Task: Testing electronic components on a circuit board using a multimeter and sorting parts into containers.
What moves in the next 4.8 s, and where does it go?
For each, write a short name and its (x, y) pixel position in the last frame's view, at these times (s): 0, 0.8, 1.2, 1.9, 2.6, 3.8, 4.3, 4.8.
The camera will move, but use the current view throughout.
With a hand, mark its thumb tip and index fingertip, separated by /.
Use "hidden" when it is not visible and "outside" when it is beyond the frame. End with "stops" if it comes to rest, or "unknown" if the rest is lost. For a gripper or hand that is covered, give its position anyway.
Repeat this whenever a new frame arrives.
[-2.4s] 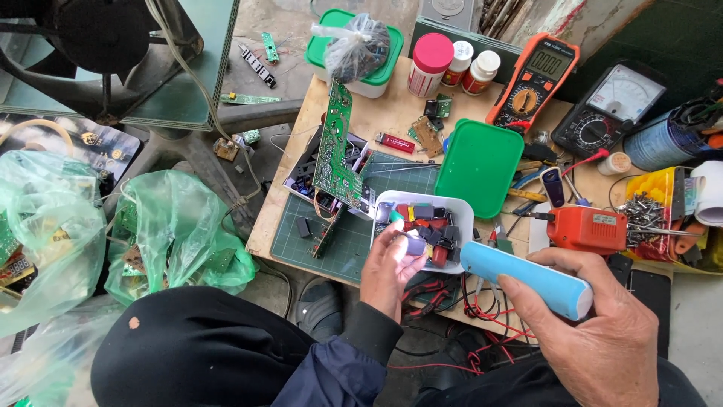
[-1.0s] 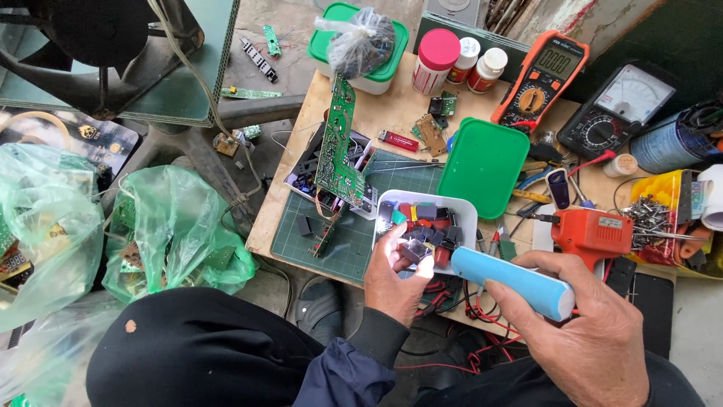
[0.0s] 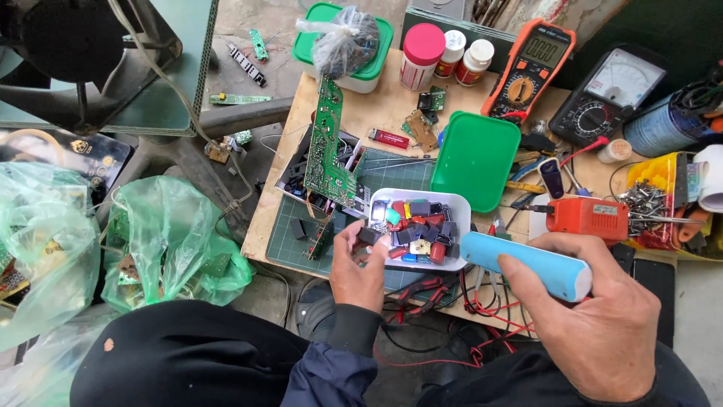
blue flashlight: (525, 266) (501, 281) (507, 280) (507, 275) (552, 259) (533, 269) stops
small black box capacitor: (368, 236) (358, 223) (366, 231) (389, 247) hidden (406, 229) stops
left hand: (385, 240)/(364, 224) (370, 234)/(350, 212) (373, 245)/(360, 215) (402, 255)/(386, 237) (399, 211)/(409, 201) (409, 231)/(410, 221) (409, 233)/(409, 227) (409, 234)/(409, 227)
right hand: (506, 267)/(537, 249) (480, 283)/(507, 265) (486, 283)/(513, 266) (486, 277)/(513, 262) (532, 256)/(561, 247) (512, 270)/(539, 256) stops

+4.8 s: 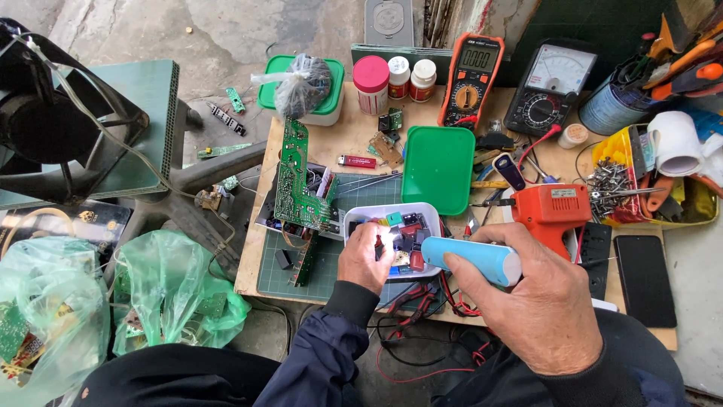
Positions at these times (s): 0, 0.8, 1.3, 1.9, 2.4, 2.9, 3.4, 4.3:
blue flashlight: (471, 259) (471, 259) (472, 260) (474, 259) (474, 258) (473, 259) (476, 257) (695, 340)
small black box capacitor: (381, 244) (380, 245) (380, 244) (381, 244) (380, 243) (382, 243) (387, 229) hidden
left hand: (385, 247)/(382, 239) (385, 246)/(385, 235) (385, 246)/(385, 234) (385, 248)/(385, 234) (384, 247)/(385, 235) (384, 248)/(387, 233) (392, 237)/(387, 230) (370, 235)/(380, 225)
right hand: (452, 262)/(475, 245) (452, 263)/(477, 246) (453, 262)/(478, 244) (456, 262)/(479, 243) (455, 262)/(480, 243) (454, 263)/(479, 243) (458, 261)/(485, 240) outside/(649, 348)

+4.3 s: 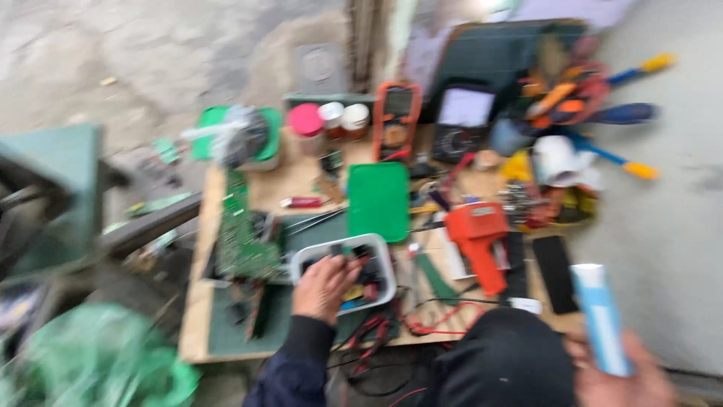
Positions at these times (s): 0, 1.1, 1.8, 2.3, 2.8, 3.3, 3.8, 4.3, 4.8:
blue flashlight: (600, 319) (589, 235) (588, 224) (586, 210) (566, 207) stops
small black box capacitor: hidden (330, 303) (369, 343) (374, 330) (347, 304) (298, 308) (317, 314) (322, 314) (331, 306)
red and black multimeter probes: (409, 277) (409, 277) (409, 277) (409, 277) (409, 277) (407, 260) (369, 277) (348, 314) (361, 322)
left hand: (323, 271)/(331, 260) (335, 311)/(330, 299) (374, 349)/(367, 341) (376, 335)/(370, 327) (346, 302)/(350, 295) (274, 310)/(286, 293) (296, 309)/(311, 299) (307, 305)/(316, 303) (316, 305)/(326, 290)
right hand: (625, 335)/(570, 332) (600, 227)/(577, 227) (584, 208)/(576, 233) (583, 207)/(589, 216) (488, 265)/(485, 261) (415, 274)/(423, 262) (382, 296)/(377, 282) (359, 317)/(359, 333) (368, 329)/(368, 339)

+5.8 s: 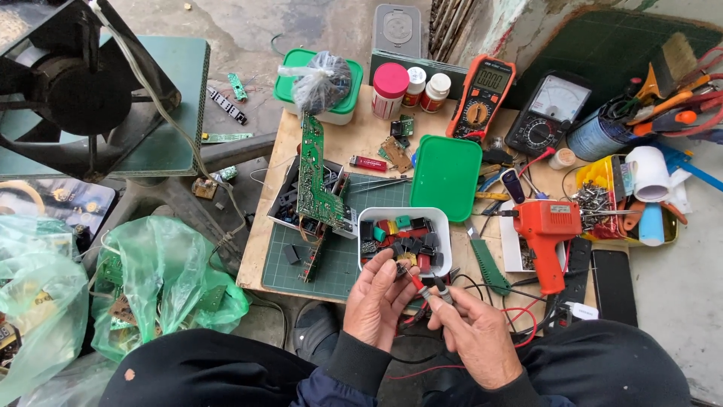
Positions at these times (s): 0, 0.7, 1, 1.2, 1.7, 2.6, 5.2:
left hand: (390, 266)/(391, 253) (397, 272)/(392, 259) (398, 270)/(392, 259) (400, 272)/(392, 260) (401, 269)/(391, 260) (401, 269)/(390, 263) (377, 248)/(364, 239)
right hand: (432, 302)/(428, 311) (428, 307)/(429, 275) (425, 307)/(426, 278) (422, 307)/(425, 278) (417, 301)/(419, 275) (416, 301)/(418, 275) unknown

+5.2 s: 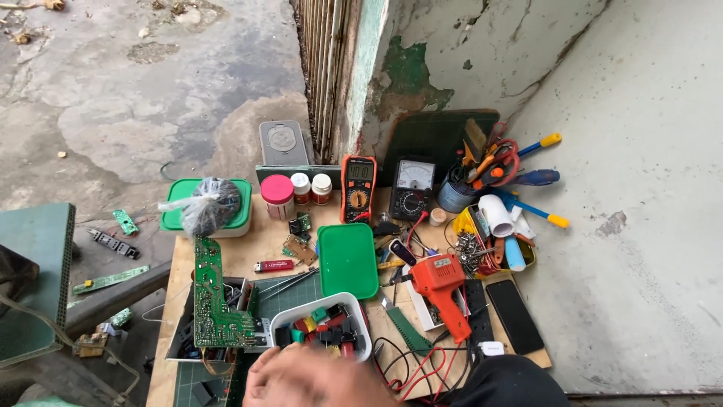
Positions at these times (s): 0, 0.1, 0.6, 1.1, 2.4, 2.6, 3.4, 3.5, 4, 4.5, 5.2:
small black box capacitor: hidden (293, 356) (311, 342) (323, 340) stops
red and black multimeter probes: hidden (316, 348) (340, 327) (361, 321) stops
left hand: (291, 358)/(278, 352) (286, 354)/(275, 350) (308, 343)/(297, 336) (319, 343)/(309, 332) stops

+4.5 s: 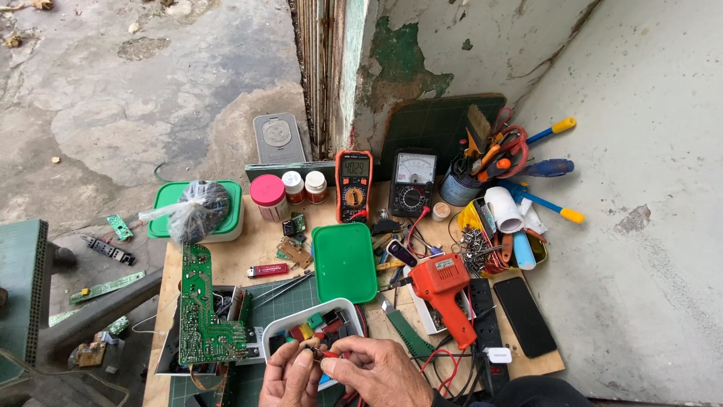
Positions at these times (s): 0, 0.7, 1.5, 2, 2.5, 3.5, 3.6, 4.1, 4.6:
small black box capacitor: (311, 353) (310, 353) (311, 352) (310, 352) (310, 353) outside outside outside outside
red and black multimeter probes: (331, 355) (332, 355) (332, 354) (331, 353) (331, 354) outside stops
L-shaped green circuit board: (203, 318) (203, 318) (203, 318) (203, 318) (203, 318) (203, 318) (203, 318) (227, 288) (277, 269)
left hand: (307, 358)/(297, 344) (307, 359)/(297, 345) (308, 357)/(297, 344) (308, 357)/(297, 344) (307, 358)/(297, 344) outside outside outside outside/(95, 405)
right hand: (328, 365)/(325, 364) (329, 365)/(325, 363) (329, 363)/(325, 361) (329, 363)/(324, 360) (329, 364)/(325, 362) (238, 348)/(254, 335) (182, 347)/(226, 318) (246, 303)/(257, 314) (308, 294)/(304, 283)

